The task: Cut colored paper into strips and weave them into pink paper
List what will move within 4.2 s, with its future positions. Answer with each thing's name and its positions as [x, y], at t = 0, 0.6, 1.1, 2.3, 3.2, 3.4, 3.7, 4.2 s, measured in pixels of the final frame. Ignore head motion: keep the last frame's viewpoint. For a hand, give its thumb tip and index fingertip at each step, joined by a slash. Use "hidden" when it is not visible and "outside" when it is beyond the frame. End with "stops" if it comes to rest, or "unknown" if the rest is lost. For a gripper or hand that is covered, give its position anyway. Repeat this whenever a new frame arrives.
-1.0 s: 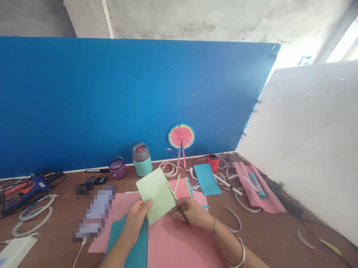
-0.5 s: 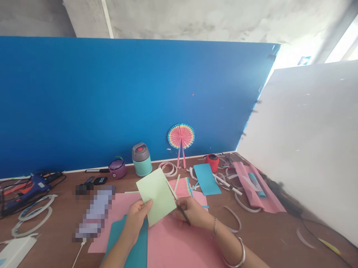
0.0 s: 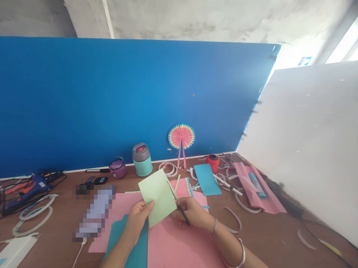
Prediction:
light green paper sheet: [158, 197] [158, 198] [160, 198] [161, 201] stops

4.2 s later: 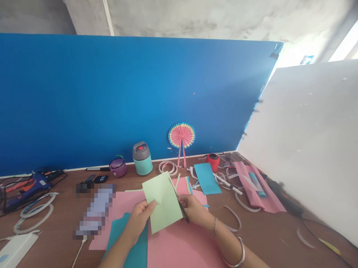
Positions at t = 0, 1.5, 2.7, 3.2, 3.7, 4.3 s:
light green paper sheet: [162, 202] [164, 203] [165, 205] [166, 206] [149, 191] [148, 191]
left hand: [158, 200]/[164, 201] [160, 202]/[166, 205] [161, 204]/[166, 207] [161, 203]/[167, 206] [145, 192]/[149, 190] [145, 192]/[148, 190]
right hand: [176, 214]/[174, 211] [176, 213]/[175, 210] [175, 212]/[176, 209] [177, 211]/[176, 209] [175, 218]/[177, 219] [176, 221]/[176, 224]

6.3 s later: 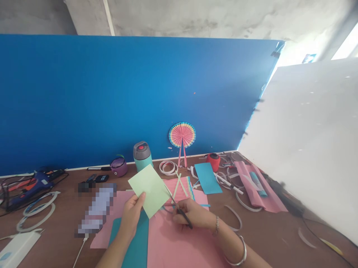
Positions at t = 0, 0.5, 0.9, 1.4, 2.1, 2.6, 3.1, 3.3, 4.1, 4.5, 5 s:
light green paper sheet: [149, 191] [149, 191] [149, 191] [149, 191] [149, 191] [149, 191] [151, 192] [151, 191] [154, 193] stops

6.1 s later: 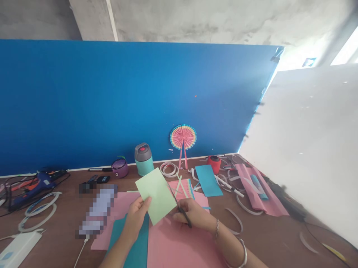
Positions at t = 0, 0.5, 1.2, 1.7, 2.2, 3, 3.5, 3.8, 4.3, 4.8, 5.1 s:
light green paper sheet: [156, 195] [159, 199] [161, 200] [161, 200] [161, 200] [163, 203] [164, 205] [164, 205] [165, 207] [165, 207] [167, 209]
left hand: [152, 196]/[156, 193] [155, 198]/[160, 197] [157, 199]/[161, 196] [156, 199]/[160, 195] [156, 200]/[161, 196] [159, 202]/[164, 198] [160, 203]/[166, 202] [160, 203]/[166, 202] [162, 205]/[167, 204] [162, 205]/[168, 205] [164, 206]/[170, 206]

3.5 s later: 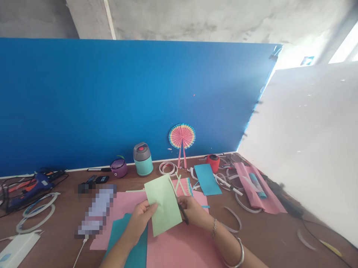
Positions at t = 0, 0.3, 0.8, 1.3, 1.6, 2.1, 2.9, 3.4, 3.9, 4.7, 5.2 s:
light green paper sheet: [163, 205] [163, 205] [164, 206] [164, 206] [166, 208] [156, 195] [148, 190] stops
left hand: [159, 203]/[165, 201] [159, 203]/[165, 201] [161, 204]/[167, 203] [161, 205]/[168, 205] [163, 206]/[169, 205] [154, 198]/[157, 194] [149, 195]/[150, 188] stops
right hand: [176, 215]/[176, 211] [177, 215]/[176, 211] [177, 214]/[175, 211] [176, 214]/[175, 211] [177, 213]/[176, 211] [174, 212]/[176, 209] [174, 222]/[175, 221] [174, 222]/[174, 221] [174, 222]/[175, 222] [177, 221]/[179, 223] [177, 220]/[180, 221]

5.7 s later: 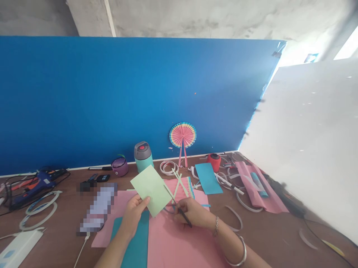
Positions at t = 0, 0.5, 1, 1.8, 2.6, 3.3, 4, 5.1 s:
light green paper sheet: [152, 191] [152, 191] [153, 192] [155, 194] [157, 196] [158, 198] [160, 200] [161, 203]
left hand: [151, 196]/[154, 191] [151, 196]/[155, 192] [154, 198]/[157, 194] [155, 200]/[159, 193] [157, 201]/[161, 196] [158, 202]/[163, 198] [159, 205]/[164, 197] [158, 200]/[166, 201]

